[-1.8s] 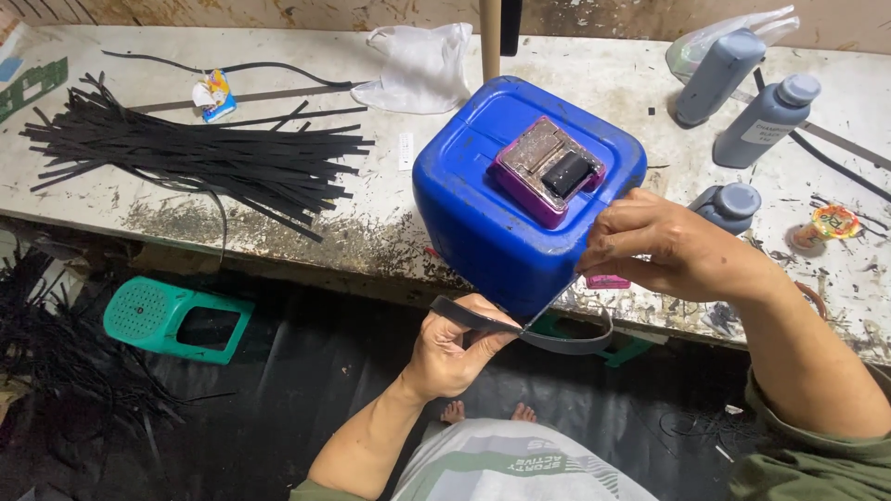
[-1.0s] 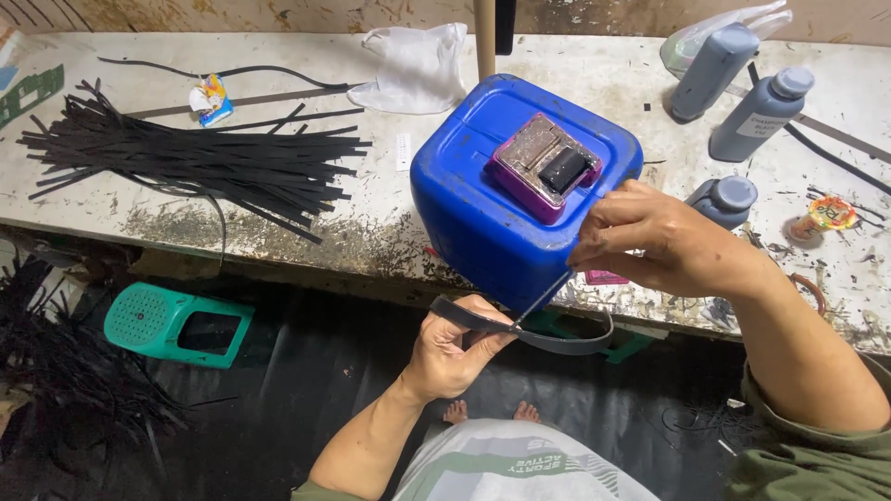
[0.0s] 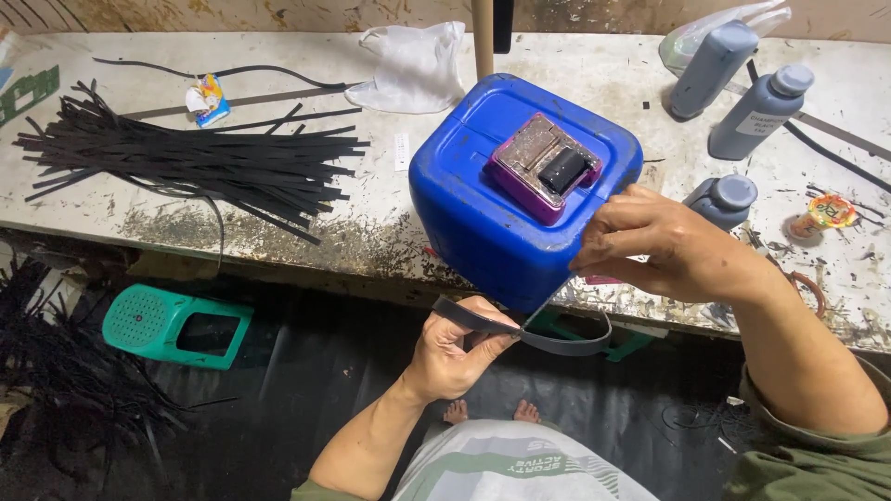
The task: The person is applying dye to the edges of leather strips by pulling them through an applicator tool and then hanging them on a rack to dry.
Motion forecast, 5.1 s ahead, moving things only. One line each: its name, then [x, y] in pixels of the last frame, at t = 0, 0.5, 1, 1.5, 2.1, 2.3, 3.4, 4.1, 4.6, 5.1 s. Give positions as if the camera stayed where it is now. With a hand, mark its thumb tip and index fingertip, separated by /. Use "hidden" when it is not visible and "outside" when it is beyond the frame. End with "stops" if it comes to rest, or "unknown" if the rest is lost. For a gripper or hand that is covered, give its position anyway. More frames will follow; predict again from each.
long black leather strip: [521, 333] [516, 329] [516, 329] [516, 330] [515, 332] [512, 333] [509, 338] [505, 335] [505, 339] [516, 354]
thin metal rod: [548, 301] [540, 294] [544, 295] [550, 299] [533, 296] [530, 296] [575, 311] [570, 307] [602, 303] [713, 288]
left hand: [516, 336]/[517, 332] [513, 335]/[512, 329] [513, 336]/[515, 328] [511, 334]/[512, 329] [512, 339]/[511, 331] [510, 339]/[508, 333] [504, 340]/[505, 335] [501, 337]/[502, 333] [498, 339]/[501, 336] [500, 353]/[499, 348]
right hand: [586, 280]/[564, 271] [582, 269]/[561, 267] [585, 273]/[566, 266] [594, 275]/[572, 267] [577, 269]/[560, 265] [576, 270]/[559, 266] [621, 285]/[603, 277] [615, 284]/[596, 278] [652, 286]/[642, 270] [732, 310]/[736, 310]

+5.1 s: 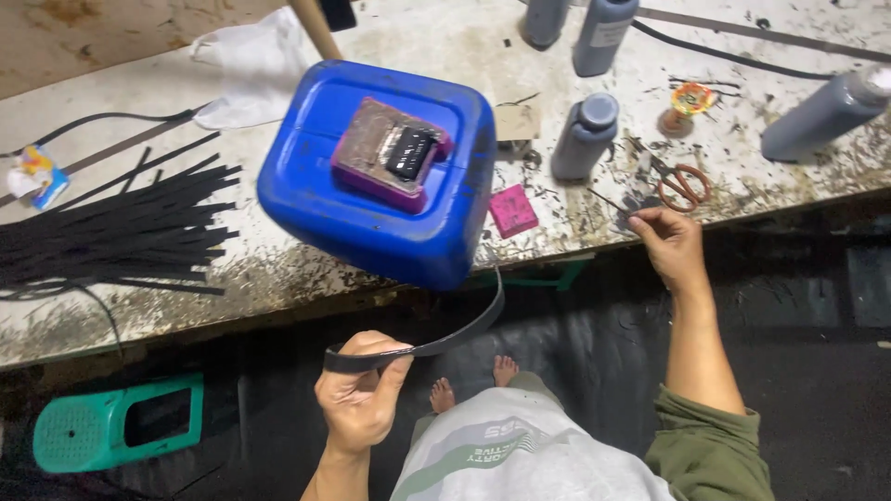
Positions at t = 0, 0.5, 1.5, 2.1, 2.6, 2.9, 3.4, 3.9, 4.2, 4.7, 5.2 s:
long black leather strip: [423, 351] [446, 344] [456, 331] [459, 331] [458, 336] [460, 333] [456, 336] [445, 343] [447, 338] [435, 336] [426, 332]
thin metal rod: [610, 203] [619, 235] [627, 250] [629, 253] [623, 240] [624, 247] [612, 233] [581, 199] [518, 142] [406, 60] [406, 87]
left hand: [408, 355]/[404, 352] [431, 350]/[426, 345] [443, 335]/[436, 330] [444, 337]/[438, 330] [446, 340]/[439, 333] [445, 339]/[439, 332] [440, 340]/[435, 336] [432, 349]/[427, 343] [434, 343]/[435, 341] [425, 342]/[426, 340] [418, 340]/[417, 337]
right hand: [632, 218]/[635, 217] [631, 250]/[630, 256] [639, 263]/[640, 277] [634, 273]/[638, 280] [631, 256]/[627, 248] [632, 280]/[630, 280] [626, 254]/[622, 253] [597, 218]/[595, 220] [539, 169]/[540, 163] [420, 87]/[438, 98] [438, 92]/[450, 98]

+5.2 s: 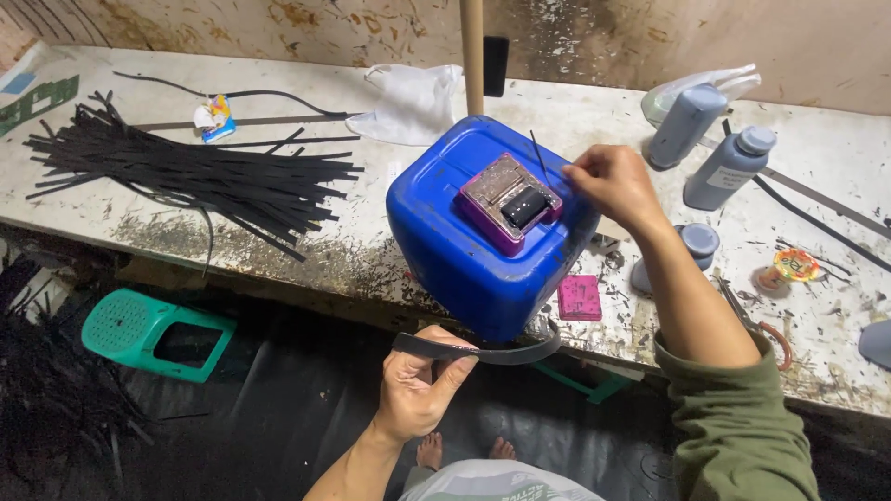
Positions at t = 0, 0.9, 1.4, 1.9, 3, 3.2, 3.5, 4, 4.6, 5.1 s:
long black leather strip: [483, 355] [396, 399] [293, 436] [193, 450] [96, 342] [80, 329] [46, 315] outside outside outside
left hand: [474, 358]/[474, 355] [366, 412]/[367, 406] [216, 470]/[219, 483] outside [0, 434]/[7, 434] outside outside outside outside outside
right hand: [563, 169]/[570, 178] [492, 381]/[483, 389] [383, 414]/[386, 416] [316, 398]/[322, 401] [203, 262]/[206, 263] [184, 247]/[188, 246] [158, 228]/[163, 232] [69, 206]/[82, 213] outside outside

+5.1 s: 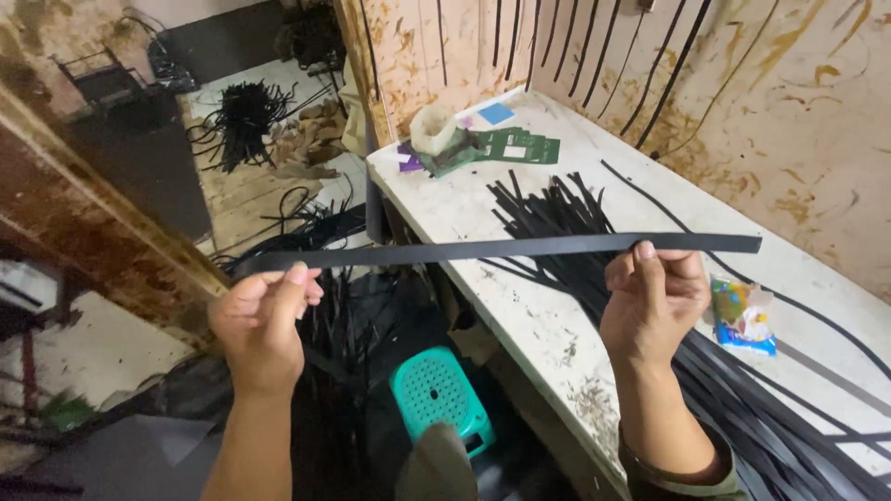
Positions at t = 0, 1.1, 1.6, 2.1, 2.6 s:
long black leather strip: [466, 250] [467, 31] outside outside outside
left hand: [304, 269]/[309, 277] [360, 37]/[365, 53] outside outside outside
right hand: [645, 244]/[650, 252] [609, 32]/[611, 51] outside outside outside

